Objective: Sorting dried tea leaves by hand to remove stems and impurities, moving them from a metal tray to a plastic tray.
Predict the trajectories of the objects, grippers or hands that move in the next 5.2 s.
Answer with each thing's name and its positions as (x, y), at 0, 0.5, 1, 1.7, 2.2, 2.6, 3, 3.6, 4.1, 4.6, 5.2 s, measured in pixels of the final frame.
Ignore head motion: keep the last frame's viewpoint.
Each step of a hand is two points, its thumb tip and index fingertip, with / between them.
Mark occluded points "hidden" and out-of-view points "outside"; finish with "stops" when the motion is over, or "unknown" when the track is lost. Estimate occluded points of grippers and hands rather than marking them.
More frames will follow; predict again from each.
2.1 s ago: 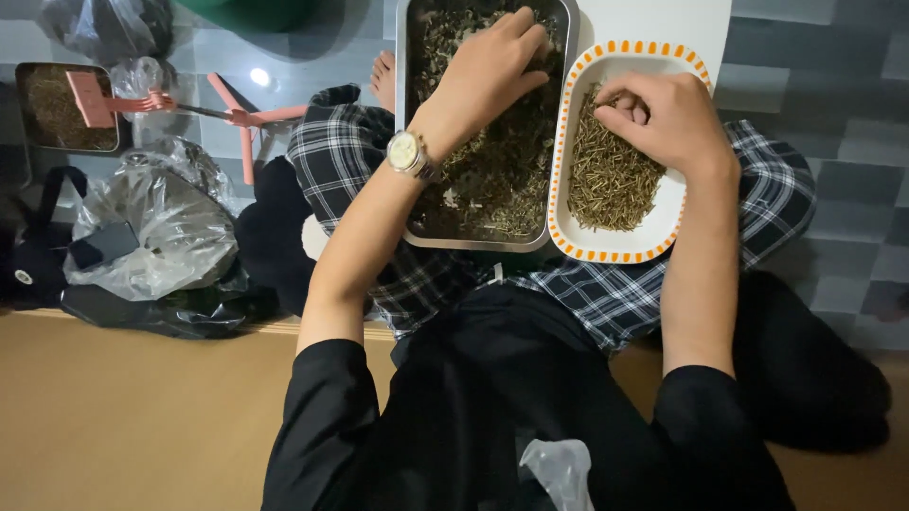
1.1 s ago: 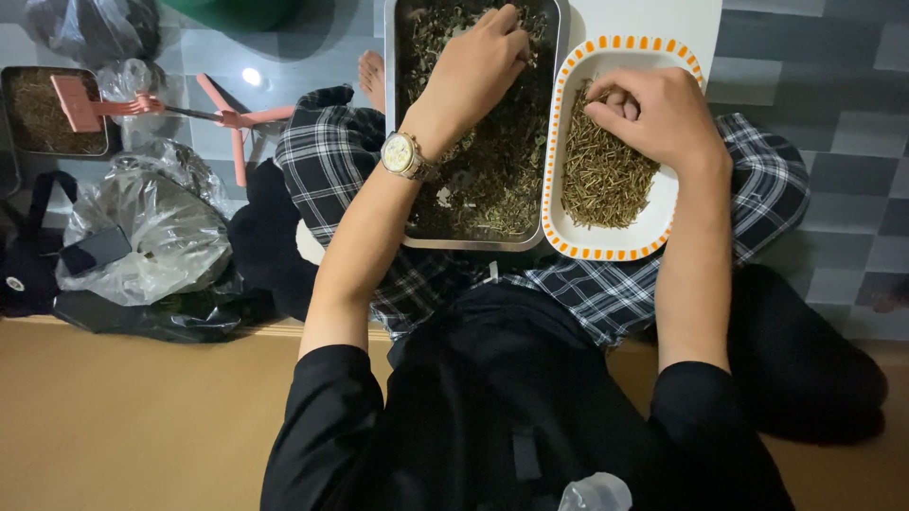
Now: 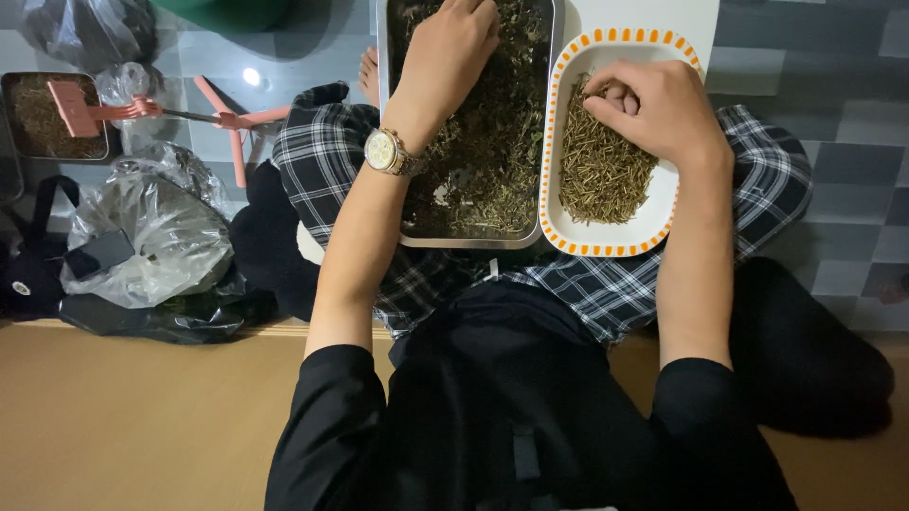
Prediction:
left hand: (491, 33)/(485, 29) (497, 40)/(491, 41) (509, 52)/(502, 42) (531, 70)/(522, 54) (533, 82)/(520, 51) (527, 67)/(520, 50) (526, 66)/(519, 48) (516, 68)/(513, 51) (488, 60)/(484, 49) (500, 44)/(495, 33) (515, 91)/(509, 38)
right hand: (592, 103)/(589, 87) (594, 106)/(588, 89) (571, 98)/(568, 85) (541, 63)/(537, 50) (542, 57)/(540, 45) (544, 53)/(539, 48) (543, 57)/(540, 46) (548, 52)/(548, 45) (610, 83)/(614, 75) (618, 79)/(620, 72) (620, 78)/(618, 63)

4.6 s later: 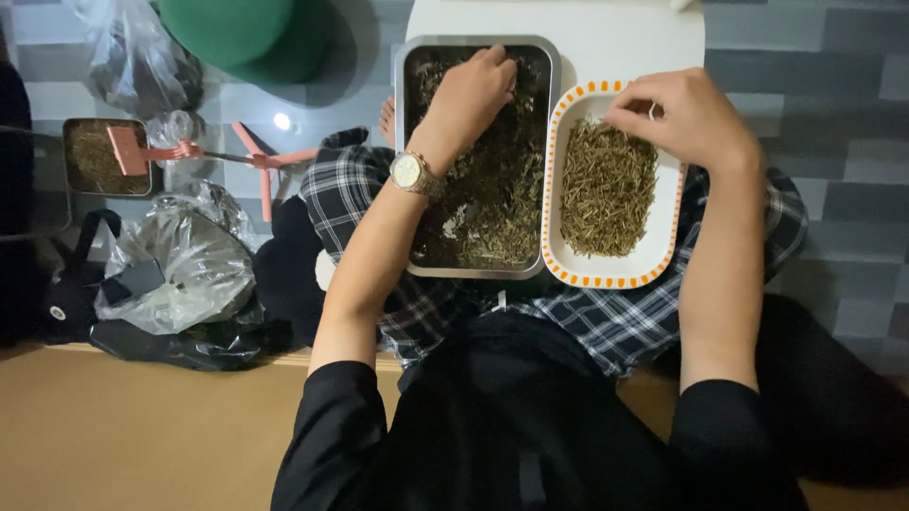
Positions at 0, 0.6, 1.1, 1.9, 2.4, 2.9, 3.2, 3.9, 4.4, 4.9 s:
left hand: (503, 92)/(498, 83) (517, 132)/(511, 87) (508, 116)/(509, 99) (438, 73)/(436, 74) (433, 88)/(437, 87) (448, 75)/(442, 80) (480, 84)/(474, 83) (478, 87)/(474, 81) (478, 87)/(472, 79) (510, 106)/(504, 91)
right hand: (610, 121)/(612, 115) (611, 120)/(609, 107) (612, 123)/(608, 108) (609, 121)/(606, 104) (609, 123)/(607, 105) (610, 121)/(607, 102) (608, 121)/(606, 100) (608, 121)/(606, 99) (607, 121)/(606, 102) (585, 127)/(579, 110)

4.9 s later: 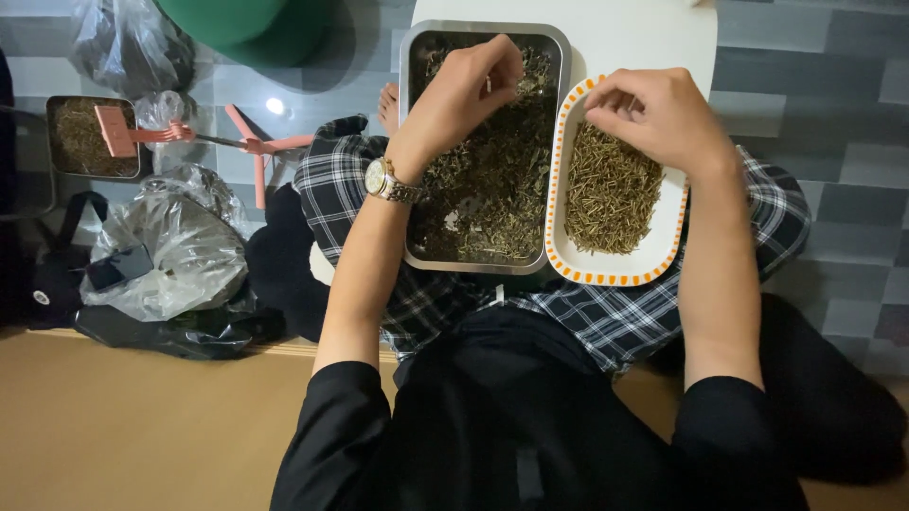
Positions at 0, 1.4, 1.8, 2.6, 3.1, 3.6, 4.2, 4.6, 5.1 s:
left hand: (517, 96)/(513, 80) (486, 122)/(483, 103) (489, 96)/(490, 78) (497, 88)/(491, 82) (505, 108)/(500, 103) (501, 95)/(493, 92) (509, 95)/(507, 90) (504, 94)/(502, 89) (536, 115)/(535, 111)
right hand: (593, 120)/(588, 102) (604, 125)/(602, 104) (600, 122)/(600, 101) (599, 121)/(599, 101) (599, 124)/(598, 103) (599, 124)/(597, 104) (587, 121)/(583, 104) (585, 120)/(580, 100) (551, 122)/(555, 106)

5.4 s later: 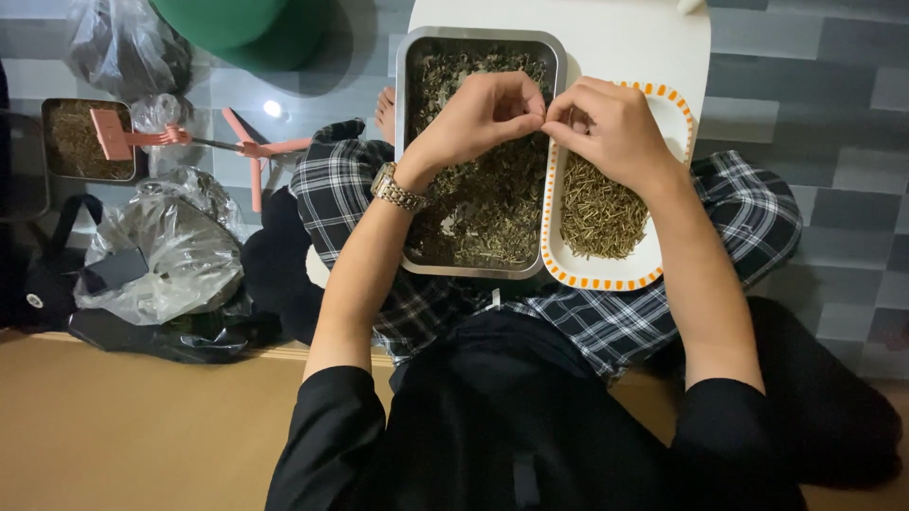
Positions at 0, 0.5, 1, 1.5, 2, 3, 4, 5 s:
left hand: (537, 125)/(538, 121) (500, 89)/(497, 85) (497, 97)/(496, 83) (505, 92)/(497, 91) (495, 80)/(488, 75) (506, 86)/(504, 87) (499, 92)/(500, 88) (504, 101)/(509, 98)
right hand: (549, 128)/(554, 123) (603, 111)/(601, 107) (620, 120)/(615, 114) (608, 121)/(611, 113) (605, 123)/(609, 112) (604, 129)/(607, 117) stops

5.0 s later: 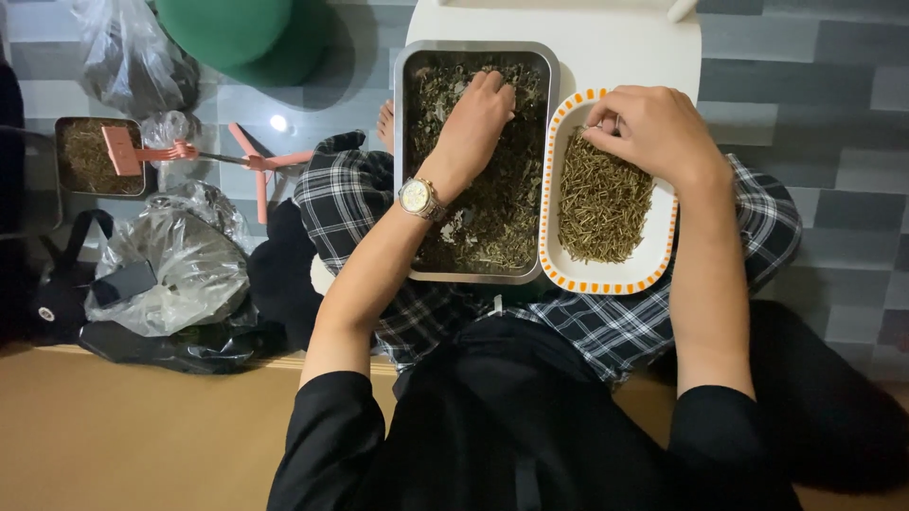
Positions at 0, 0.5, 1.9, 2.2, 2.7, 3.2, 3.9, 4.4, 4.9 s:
left hand: (499, 108)/(504, 106) (504, 107)/(503, 104) (511, 120)/(508, 118) (512, 122)/(508, 121) (512, 133)/(509, 130) (508, 125)/(503, 126) (515, 131)/(514, 131) (520, 118)/(518, 120) (515, 118)/(514, 120)
right hand: (594, 136)/(596, 122) (595, 138)/(597, 124) (530, 119)/(529, 113) (529, 120)/(526, 106) (525, 121)/(523, 116) (533, 112)/(534, 108) (534, 117)/(535, 112) (535, 117)/(535, 110) (545, 104)/(546, 104)

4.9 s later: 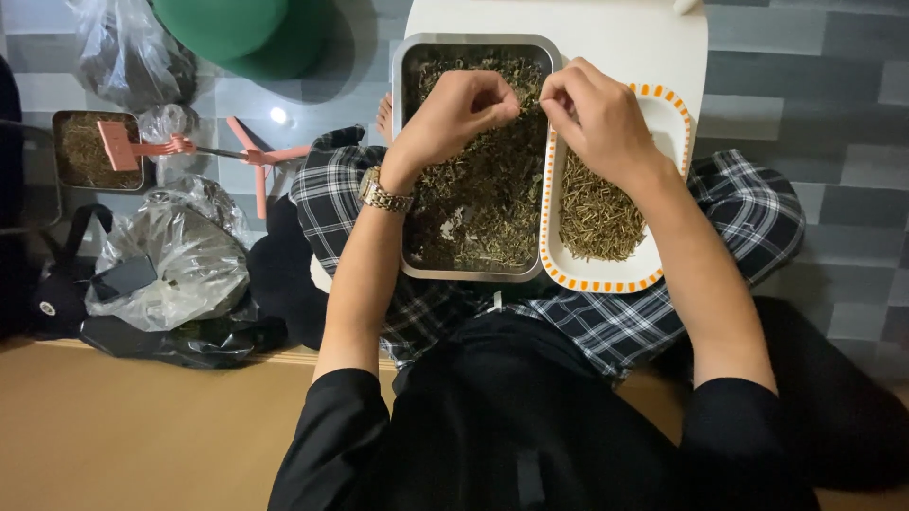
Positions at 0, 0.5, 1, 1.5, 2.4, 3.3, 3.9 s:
left hand: (516, 114)/(515, 117) (525, 116)/(523, 117) (526, 117)/(523, 118) (528, 114)/(526, 111) (480, 104)/(475, 83) (490, 106)/(489, 99) (498, 118)/(496, 110)
right hand: (546, 100)/(547, 101) (542, 105)/(543, 103) (542, 106)/(542, 103) (546, 101)/(549, 104) (607, 134)/(614, 123) (565, 120)/(565, 109) (519, 106)/(521, 100)

